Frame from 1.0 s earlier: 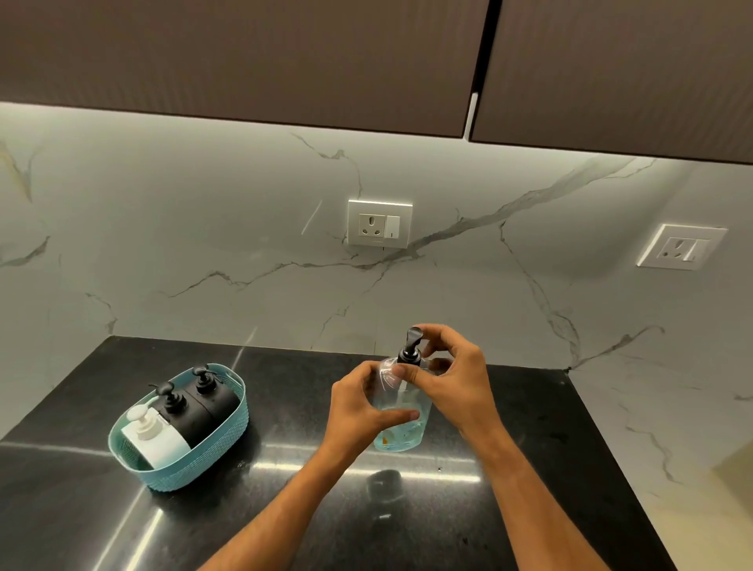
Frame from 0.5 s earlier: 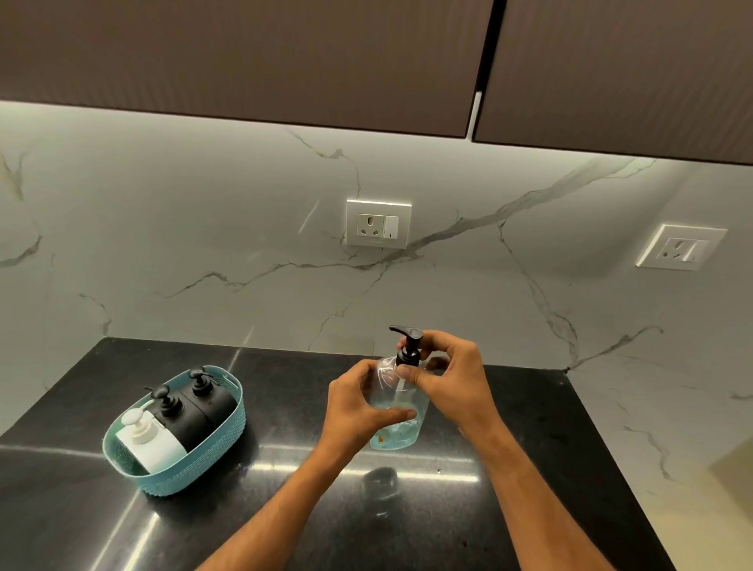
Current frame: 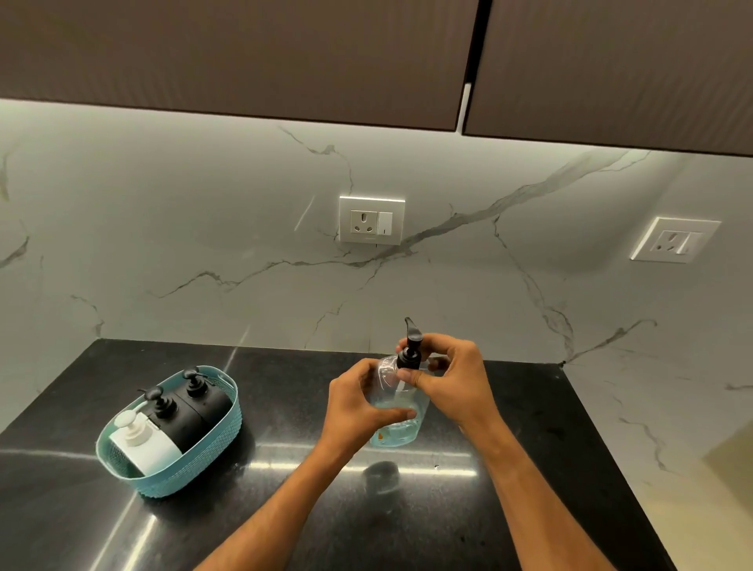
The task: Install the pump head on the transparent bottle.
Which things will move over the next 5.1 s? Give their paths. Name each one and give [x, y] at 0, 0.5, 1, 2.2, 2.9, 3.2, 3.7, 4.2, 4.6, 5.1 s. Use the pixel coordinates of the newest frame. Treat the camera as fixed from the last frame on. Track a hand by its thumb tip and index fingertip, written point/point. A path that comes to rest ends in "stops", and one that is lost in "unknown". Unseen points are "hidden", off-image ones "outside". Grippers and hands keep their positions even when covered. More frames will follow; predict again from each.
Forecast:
transparent bottle with blue liquid: [397, 405] [413, 407] [453, 390] [471, 353] stops
black pump head: [412, 345] [427, 346] [462, 333] [477, 314] [482, 309] [483, 309] [485, 310] [480, 312] stops
left hand: [415, 409]/[392, 370] [430, 410]/[407, 370] [469, 394]/[446, 359] [475, 358]/[460, 329] [473, 358]/[459, 332] [474, 358]/[460, 332] [474, 358]/[461, 332] [473, 355]/[460, 329] [474, 353]/[460, 328] [475, 354]/[458, 323]
right hand: [397, 372]/[404, 344] [407, 363]/[423, 341] [456, 392]/[471, 341] [479, 352]/[485, 321] [482, 310]/[486, 290] [480, 312]/[484, 290] [474, 311]/[492, 300] [473, 344]/[484, 311] [475, 349]/[482, 315] [473, 352]/[488, 317]

